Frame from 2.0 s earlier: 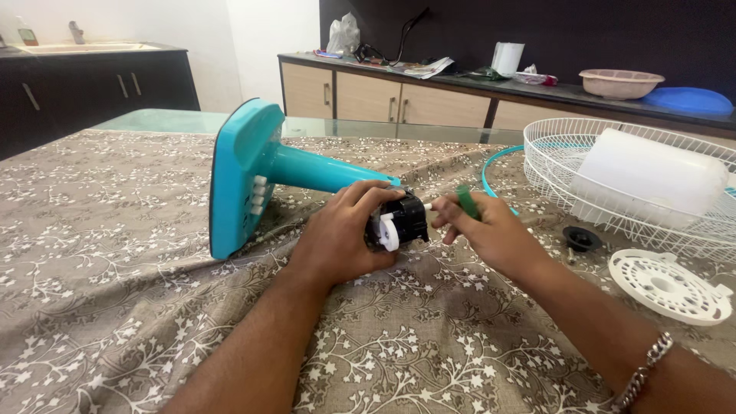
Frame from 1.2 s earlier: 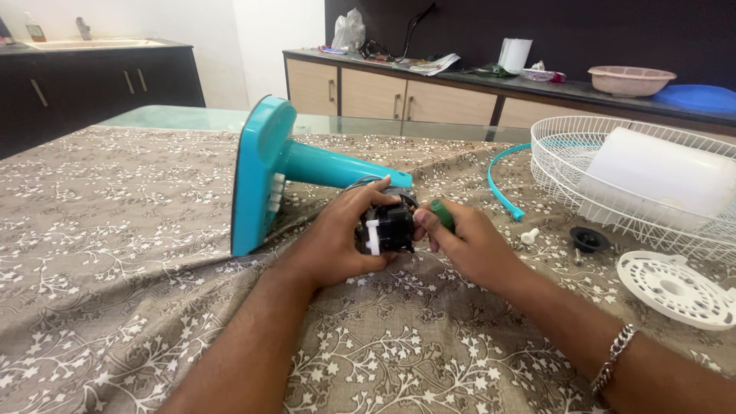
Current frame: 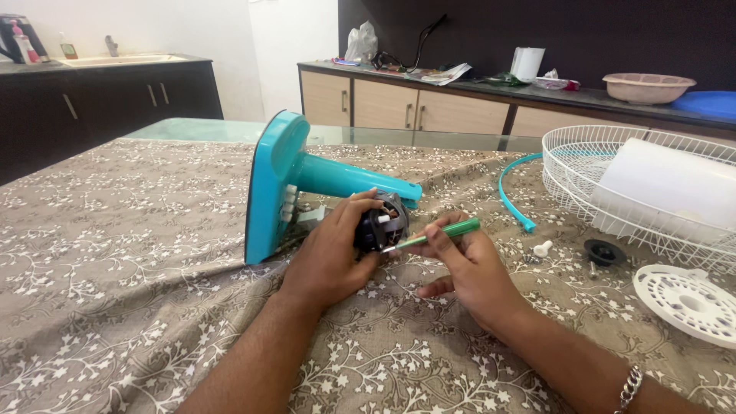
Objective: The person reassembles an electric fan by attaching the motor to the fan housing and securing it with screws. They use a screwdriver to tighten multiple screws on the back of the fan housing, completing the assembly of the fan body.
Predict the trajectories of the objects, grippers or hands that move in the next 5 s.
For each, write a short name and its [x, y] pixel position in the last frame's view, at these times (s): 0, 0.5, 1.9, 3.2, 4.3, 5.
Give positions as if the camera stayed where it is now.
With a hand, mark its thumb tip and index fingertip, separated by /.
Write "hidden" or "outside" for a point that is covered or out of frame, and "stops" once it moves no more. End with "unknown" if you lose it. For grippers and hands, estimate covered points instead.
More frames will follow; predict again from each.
teal fan base and stand: [297, 179] [293, 178] [277, 175] [304, 170] [310, 171] [311, 173]
grey and black fan motor: [383, 223] [371, 211] [397, 168] [404, 219] [398, 217] [393, 222]
green-handled screwdriver: [435, 235] [438, 222] [480, 196] [435, 228] [434, 229] [393, 264]
black gearbox cover plate: [376, 228] [362, 209] [374, 168] [393, 229] [382, 228] [376, 225]
white plastic gear shaft: [383, 219] [367, 197] [366, 154] [390, 216] [384, 218] [377, 218]
left hand: [379, 254]/[377, 201] [375, 232]/[357, 183] [407, 183]/[361, 154] [401, 258]/[399, 201] [392, 255]/[391, 208] [389, 254]/[385, 201]
right hand: [436, 229]/[430, 230] [443, 217]/[439, 218] [486, 188]/[470, 195] [434, 232]/[441, 229] [419, 246]/[415, 238] [403, 270]/[403, 281]

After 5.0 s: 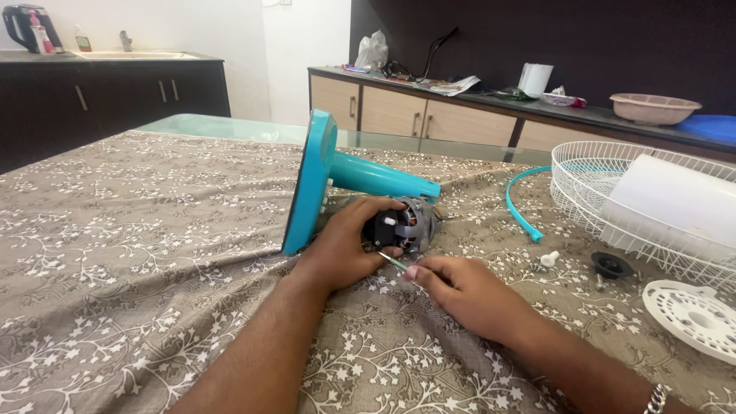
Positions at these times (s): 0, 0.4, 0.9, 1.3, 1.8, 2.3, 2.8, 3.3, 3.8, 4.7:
green-handled screwdriver: [403, 267] [415, 270] [415, 266] [418, 271] [407, 256] [422, 258] [420, 253] [412, 254] [404, 254] [405, 250]
white plastic gear shaft: [389, 221] [386, 221] [388, 223] [391, 222] [395, 224] [397, 221] [398, 221] [399, 224] stops
left hand: [399, 257]/[398, 205] [392, 253]/[397, 205] [390, 256]/[397, 208] [392, 257]/[399, 208] [396, 259]/[402, 202] [398, 253]/[396, 198] [400, 256]/[403, 200] [403, 257]/[402, 205] [401, 265]/[407, 206] [407, 261]/[412, 197]
right hand: [413, 273]/[411, 283] [418, 256]/[397, 266] [416, 256]/[396, 266] [418, 259]/[396, 270] [407, 251]/[398, 276] [406, 254]/[418, 266] [404, 255]/[417, 253] [406, 253]/[420, 253] [415, 250]/[426, 271] [411, 249]/[414, 267]

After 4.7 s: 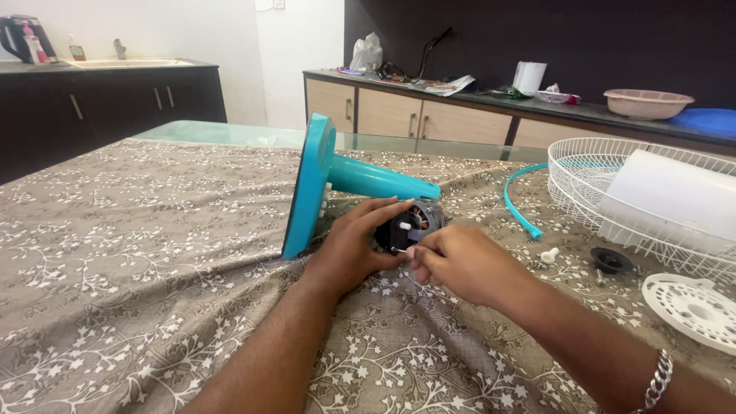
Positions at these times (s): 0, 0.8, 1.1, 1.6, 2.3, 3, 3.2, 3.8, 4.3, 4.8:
green-handled screwdriver: [406, 252] [422, 254] [411, 251] [420, 246] [407, 256] [408, 253] [405, 257] [423, 256] stops
right hand: [411, 251]/[415, 268] [411, 261]/[416, 252] [419, 255]/[429, 266] [417, 251]/[419, 251] [413, 261]/[408, 276] [411, 259]/[410, 255] [413, 263]/[412, 257] [409, 262]/[412, 252] [407, 255]/[420, 261] [409, 259]/[422, 264]

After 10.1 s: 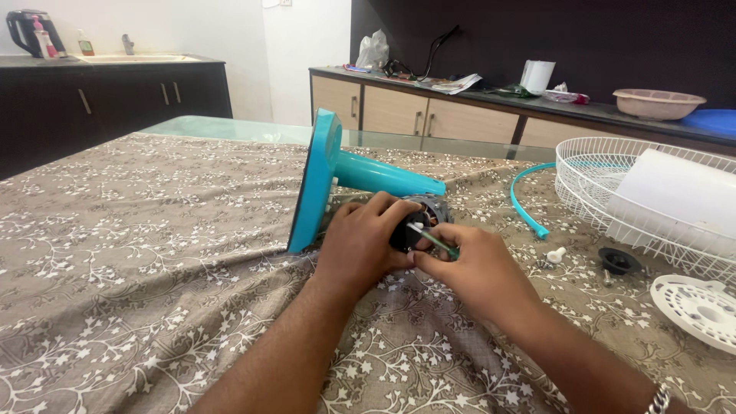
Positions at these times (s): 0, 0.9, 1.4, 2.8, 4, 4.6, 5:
green-handled screwdriver: [435, 241] [431, 245] [433, 248] [439, 206] [560, 206] [536, 235] [519, 242]
black gearbox cover plate: [415, 231] [413, 233] [411, 233] [412, 228] [520, 222] [492, 230] [497, 228]
white plastic gear shaft: [419, 225] [415, 227] [415, 228] [416, 226] [408, 238] stops
left hand: [416, 263]/[413, 208] [418, 269]/[411, 209] [408, 264]/[413, 210] [410, 263]/[399, 207] [507, 243]/[483, 223] [480, 243]/[469, 219] [479, 242]/[478, 219]
right hand: [415, 261]/[425, 257] [415, 255]/[435, 238] [414, 256]/[428, 246] [404, 237]/[426, 229] [514, 215]/[551, 223] [501, 236]/[499, 230] [491, 244]/[488, 247]

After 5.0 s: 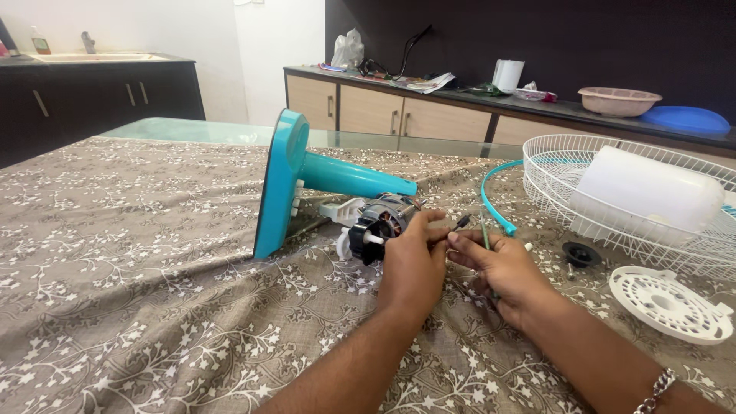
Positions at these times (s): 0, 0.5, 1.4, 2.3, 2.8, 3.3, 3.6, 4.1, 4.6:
green-handled screwdriver: [485, 236] [481, 237] [528, 224] [490, 245] [521, 220] [478, 217] [416, 222] [398, 224] [440, 208]
black gearbox cover plate: [461, 223] [450, 231] [464, 236] [473, 250] [499, 235] [501, 243] [503, 249] stops
white plastic gear shaft: [374, 238] [374, 238] [374, 238] [374, 238] [373, 235] [372, 231] [374, 227] [375, 228] [387, 206]
left hand: [445, 238]/[444, 214] [450, 252]/[441, 230] [456, 249]/[441, 222] [457, 261]/[454, 237] [412, 210]/[392, 189] [374, 252]/[336, 232] [372, 250]/[347, 231] [370, 250]/[350, 227] [365, 245]/[346, 219]
right hand: [459, 238]/[456, 242] [458, 246]/[451, 247] [499, 223]/[494, 237] [460, 271]/[463, 247] [504, 232]/[504, 226] [450, 229]/[453, 227] [389, 239]/[400, 235] [374, 235]/[383, 235] [415, 199]/[403, 213]

